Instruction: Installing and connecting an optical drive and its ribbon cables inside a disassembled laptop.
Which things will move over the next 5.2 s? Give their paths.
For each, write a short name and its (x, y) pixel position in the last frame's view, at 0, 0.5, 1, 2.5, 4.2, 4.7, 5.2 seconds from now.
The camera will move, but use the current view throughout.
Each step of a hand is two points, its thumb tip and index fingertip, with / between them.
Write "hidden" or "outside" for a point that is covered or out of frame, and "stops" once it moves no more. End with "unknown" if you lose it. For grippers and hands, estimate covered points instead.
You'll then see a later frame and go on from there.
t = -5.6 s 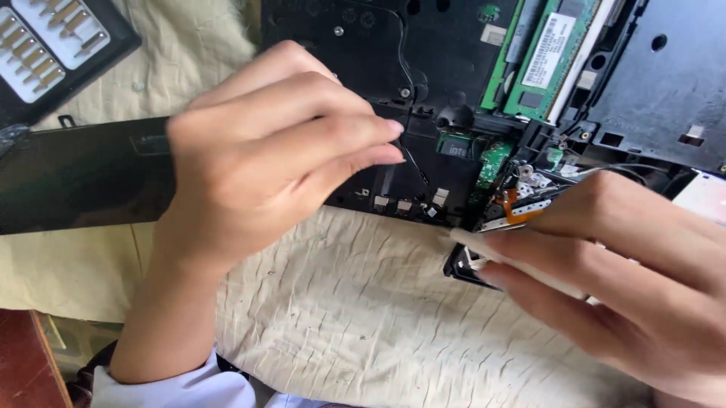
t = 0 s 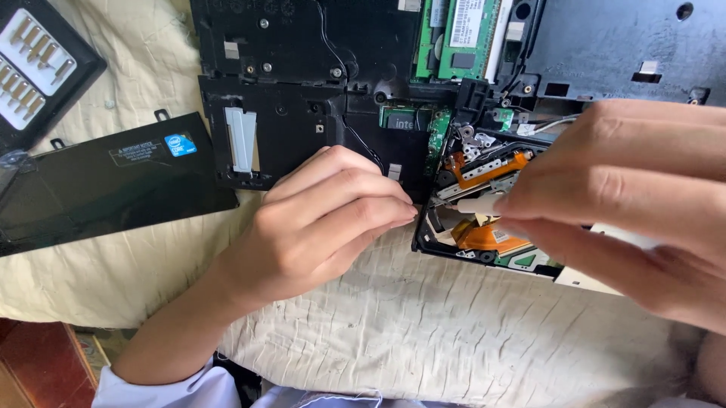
white precision screwdriver: hidden hidden (545, 292) (438, 288) hidden hidden (554, 193)
optical drive with orange ribbon and silver casing: (596, 232) (596, 232) (596, 232) (596, 232) hidden hidden (611, 201)
left hand: (409, 211)/(407, 211) (404, 210)/(403, 204) (405, 215)/(408, 216) (404, 207)/(457, 219) (369, 202)/(387, 192) (369, 194)/(368, 192) (387, 189)/(390, 193)

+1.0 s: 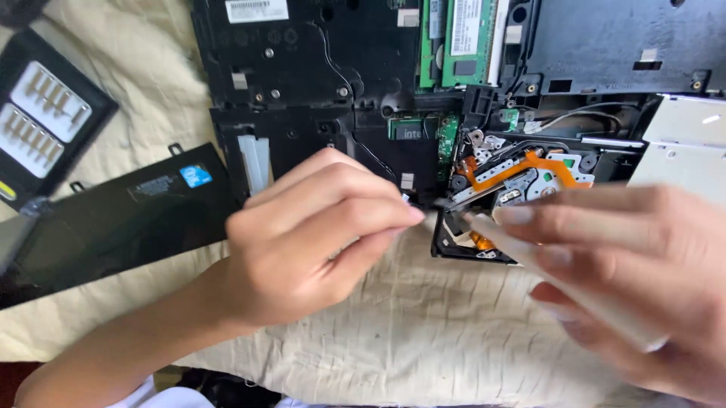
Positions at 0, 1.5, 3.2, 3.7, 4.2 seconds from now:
white precision screwdriver: (556, 275) (451, 282) hidden hidden (554, 178)
left hand: (411, 213)/(414, 214) (409, 206)/(462, 213) (375, 204)/(391, 193) (374, 196)/(373, 195) (391, 191)/(395, 194)
right hand: (517, 281)/(497, 232) (432, 294)/(418, 291) unknown

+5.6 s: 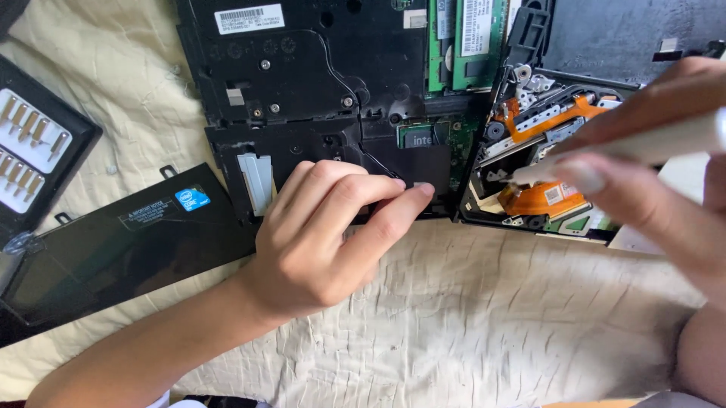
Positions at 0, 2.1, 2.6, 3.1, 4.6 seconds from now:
white precision screwdriver: (624, 151) hidden hidden (548, 307) (571, 267)
tiny screw: hidden hidden hidden (472, 276) (512, 245)
left hand: (408, 184)/(423, 186) (472, 254)/(470, 240) (473, 250)/(477, 233) (463, 274)/(465, 279) (511, 260)/(518, 256)

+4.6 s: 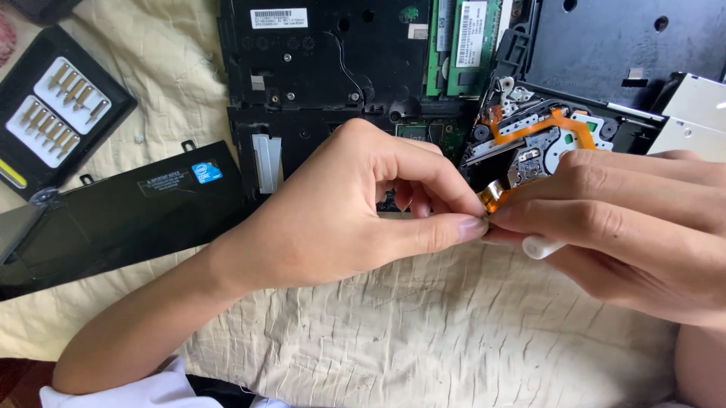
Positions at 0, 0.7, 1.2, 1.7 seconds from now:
white precision screwdriver: (535, 244) (508, 190) (513, 176) (507, 183)
tiny screw: (485, 220) (473, 178) (466, 152) hidden
left hand: (482, 228)/(489, 228) (425, 137)/(428, 136) (443, 155)/(448, 152) (449, 146)/(451, 137)
right hand: (508, 233)/(506, 219) (474, 180)/(496, 175) (470, 153)/(482, 145) (477, 153)/(489, 138)

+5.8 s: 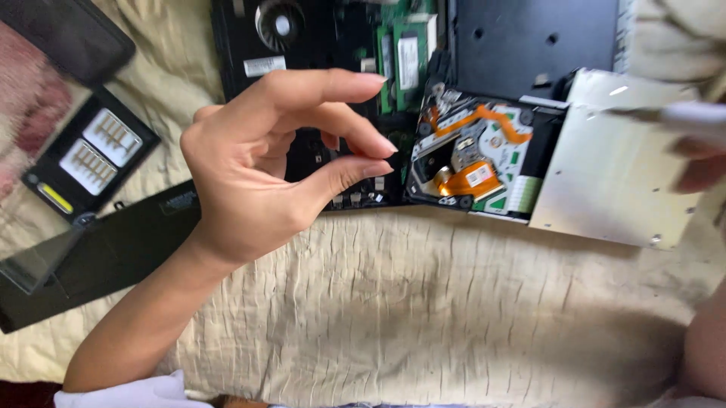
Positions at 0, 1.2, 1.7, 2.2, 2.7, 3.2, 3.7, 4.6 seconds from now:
white precision screwdriver: hidden hidden hidden hidden outside outside outside (498, 119)
tiny screw: hidden (509, 44) (516, 30) (553, 28) (538, 77) (554, 95) (558, 95) hidden

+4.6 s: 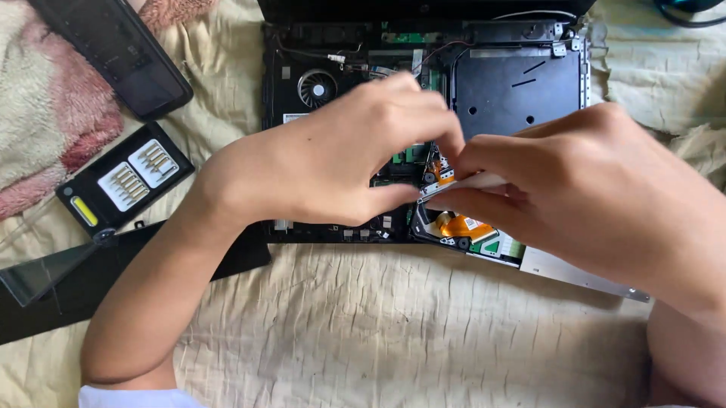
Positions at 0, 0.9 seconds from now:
white precision screwdriver: (476, 182) (450, 184)
left hand: (425, 193)/(453, 169) (437, 204)/(431, 182)
right hand: (443, 202)/(471, 186) (423, 201)/(457, 188)

